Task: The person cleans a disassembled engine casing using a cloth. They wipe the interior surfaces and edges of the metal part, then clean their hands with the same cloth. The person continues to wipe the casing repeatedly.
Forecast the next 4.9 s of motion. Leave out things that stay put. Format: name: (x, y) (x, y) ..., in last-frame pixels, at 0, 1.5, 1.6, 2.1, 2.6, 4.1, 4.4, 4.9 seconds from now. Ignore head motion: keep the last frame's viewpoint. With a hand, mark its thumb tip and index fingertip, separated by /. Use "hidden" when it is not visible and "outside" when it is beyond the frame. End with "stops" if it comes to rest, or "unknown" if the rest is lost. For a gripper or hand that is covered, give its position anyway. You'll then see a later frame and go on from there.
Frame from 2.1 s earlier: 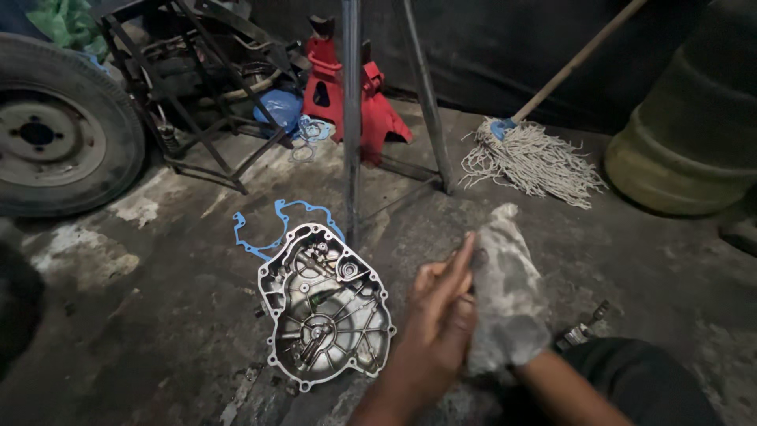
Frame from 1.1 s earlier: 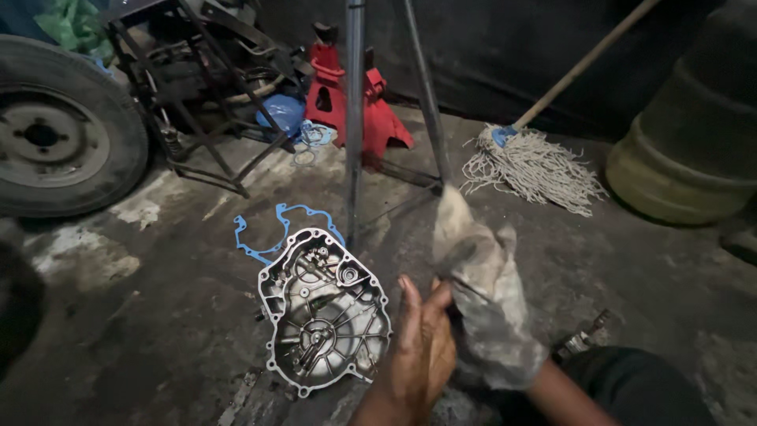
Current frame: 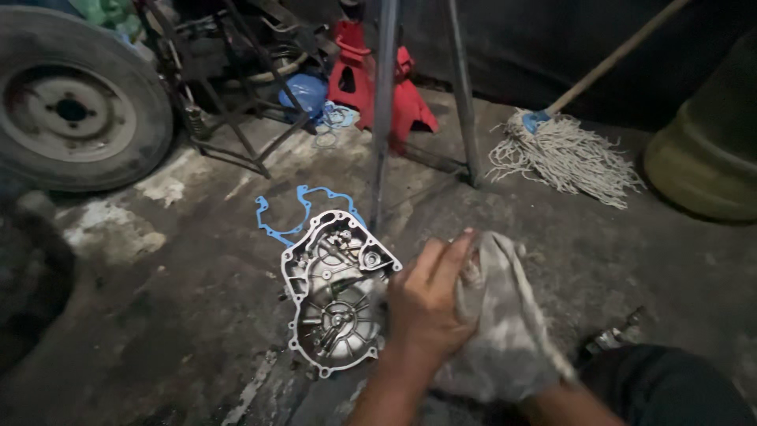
dirty grey cloth: (503, 322) (512, 317) (500, 317) (470, 338) (502, 317) (470, 297) (449, 271) (424, 336)
left hand: (475, 275)/(470, 230) (369, 248)/(446, 216) (351, 244)/(430, 213) (470, 283)/(433, 279) (460, 285)/(448, 268) (449, 282)/(432, 245) (467, 281)/(444, 263) (405, 275)/(420, 278)
right hand: (497, 210)/(461, 216) (511, 256)/(477, 240) (501, 263)/(464, 245) (461, 261)/(423, 263) (534, 285)/(500, 284) (592, 234)/(494, 214) (548, 237)/(463, 207) (495, 304)/(401, 259)

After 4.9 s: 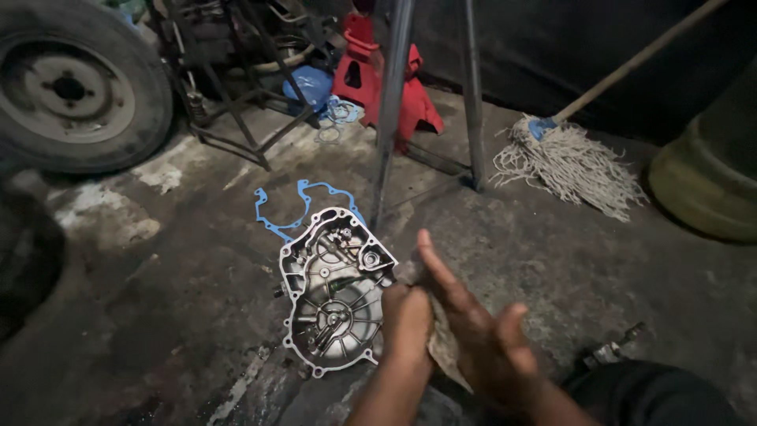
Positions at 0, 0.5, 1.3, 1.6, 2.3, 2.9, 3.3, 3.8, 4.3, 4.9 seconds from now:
dirty grey cloth: (438, 331) (516, 322) (463, 325) (455, 306) (464, 301) (434, 304) (436, 318) (432, 315) (433, 317) (441, 321)
left hand: (422, 269)/(437, 274) (464, 278)/(470, 286) (445, 274)/(454, 270) (453, 294)/(456, 276) (456, 289)/(452, 276) (454, 295)/(457, 278) (435, 292)/(438, 293) (433, 286)/(437, 277) (420, 281)/(435, 286) (435, 292)/(444, 288)
right hand: (528, 304)/(426, 251) (486, 294)/(530, 247) (441, 281)/(455, 227) (440, 299)/(428, 264) (441, 305)/(446, 259) (434, 353)/(437, 287) (446, 364)/(447, 362) (437, 361)/(428, 331) (435, 371)/(432, 344) (442, 371)/(444, 363)

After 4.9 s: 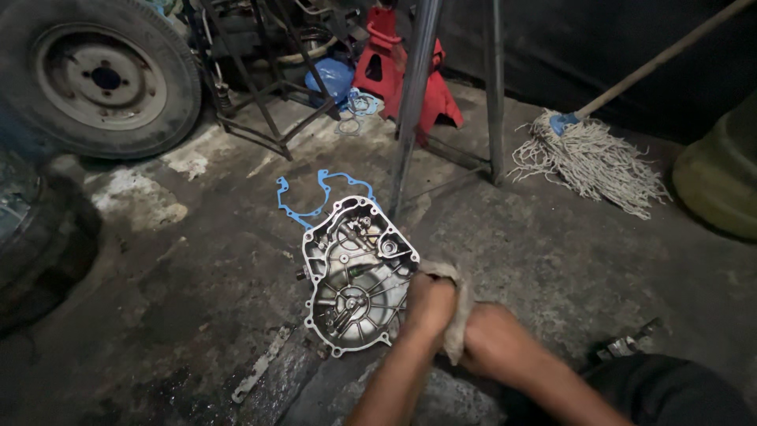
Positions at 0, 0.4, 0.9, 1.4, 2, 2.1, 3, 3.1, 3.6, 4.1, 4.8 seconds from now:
dirty grey cloth: (455, 305) (382, 251) (477, 271) (482, 292) (491, 292) (499, 289) (556, 255) (557, 292) (379, 305) (363, 291) (359, 298)
left hand: (449, 277)/(458, 273) (369, 237)/(374, 232) (469, 263)/(473, 274) (423, 237)/(466, 224) (446, 241)/(466, 245) (461, 251)/(468, 252) (514, 317)/(514, 303) (549, 359)/(550, 348) (307, 244)/(306, 249) (315, 246)/(312, 241) (311, 251)/(308, 237)
right hand: (456, 353)/(458, 345) (458, 328)/(459, 306) (527, 243)/(519, 232) (528, 263)/(511, 263) (559, 251)/(540, 246) (550, 282)/(537, 256) (609, 244)/(606, 204) (599, 231)/(571, 219) (374, 271)/(357, 257) (341, 262)/(343, 249) (335, 256)/(339, 245)

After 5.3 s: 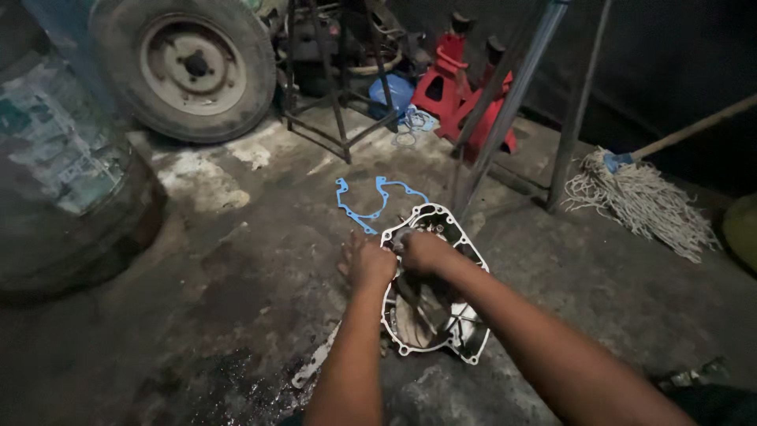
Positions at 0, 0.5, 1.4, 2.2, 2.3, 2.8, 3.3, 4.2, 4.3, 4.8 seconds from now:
dirty grey cloth: (419, 303) (416, 307) (416, 313) (577, 406) (586, 424) outside outside (609, 310) (576, 302) (604, 340)
left hand: (385, 249)/(370, 229) (387, 246)/(378, 234) (390, 248)/(381, 236) (481, 282)/(459, 263) (549, 351)/(538, 312) outside/(708, 419) outside (544, 240)/(537, 253) (527, 243)/(524, 258) (545, 292)/(548, 292)
right hand: (406, 260)/(406, 249) (406, 259)/(406, 255) (399, 273)/(405, 268) (547, 366)/(546, 365) (569, 392)/(554, 381) (659, 425)/(643, 419) outside (689, 341)/(663, 304) (660, 317)/(642, 299) (694, 302)/(679, 281)

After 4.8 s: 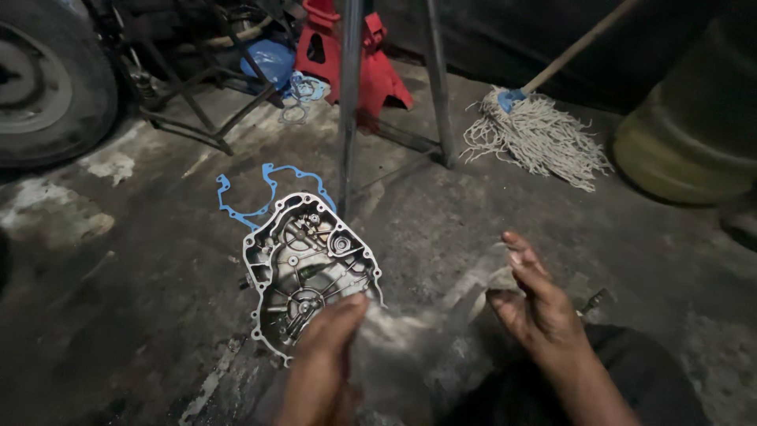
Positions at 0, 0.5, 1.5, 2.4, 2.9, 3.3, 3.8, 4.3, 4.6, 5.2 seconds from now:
dirty grey cloth: (426, 331) (436, 318) (430, 348) (426, 375) (423, 371) (427, 370) (423, 372) (427, 382) (436, 372) (414, 300)
left hand: (349, 299)/(362, 294) (414, 334)/(390, 285) (420, 332)/(426, 324) (400, 341)/(398, 345) (396, 336)/(394, 338) (400, 340)/(401, 335) (399, 340)/(388, 330) (402, 341)/(415, 322) (412, 341)/(410, 326) (398, 262)/(406, 270)
right hand: (518, 264)/(508, 242) (467, 290)/(460, 271) (441, 322)/(416, 295) (418, 347)/(414, 331) (418, 343)/(413, 330) (429, 333)/(425, 322) (421, 327)/(411, 322) (423, 328)/(406, 322) (433, 322)/(421, 315) (412, 260)/(412, 251)

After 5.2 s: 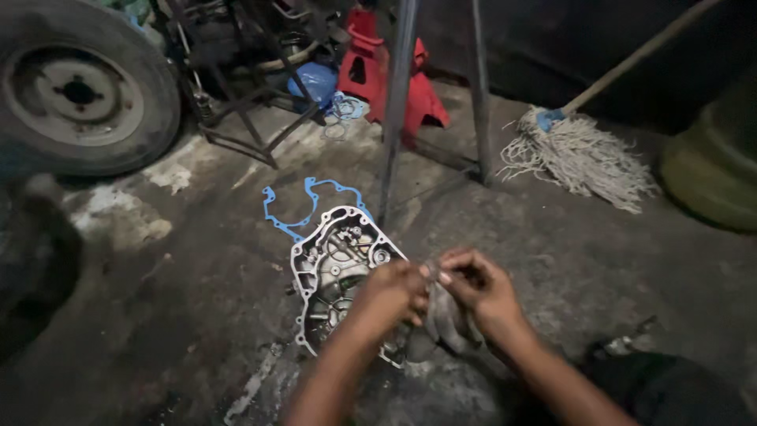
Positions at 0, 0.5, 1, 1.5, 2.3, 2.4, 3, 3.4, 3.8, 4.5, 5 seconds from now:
dirty grey cloth: (444, 314) (419, 325) (413, 323) (433, 323) (443, 325) (425, 329) (434, 326) (430, 321) (399, 322) (420, 318) (413, 325)
silver metal engine casing: (345, 282) (345, 282) (345, 282) (345, 282) (345, 282) (345, 282) (334, 297) (323, 296) stops
left hand: (428, 276)/(434, 284) (410, 291)/(403, 290) (403, 290)/(397, 271) (425, 305)/(425, 298) (315, 321)/(300, 310) (286, 304)/(266, 307) (313, 283)/(270, 277) (305, 278)/(266, 276) (304, 287)/(267, 280) (298, 281)/(262, 272) (299, 283)/(265, 279)
right hand: (440, 275)/(439, 267) (423, 291)/(419, 286) (424, 286)/(416, 274) (433, 278)/(437, 270) (436, 287)/(439, 279) (422, 303)/(421, 290) (372, 331)/(365, 318) (373, 314)/(369, 305) (384, 293)/(382, 282) (367, 305)/(360, 292) (353, 336)/(344, 323)

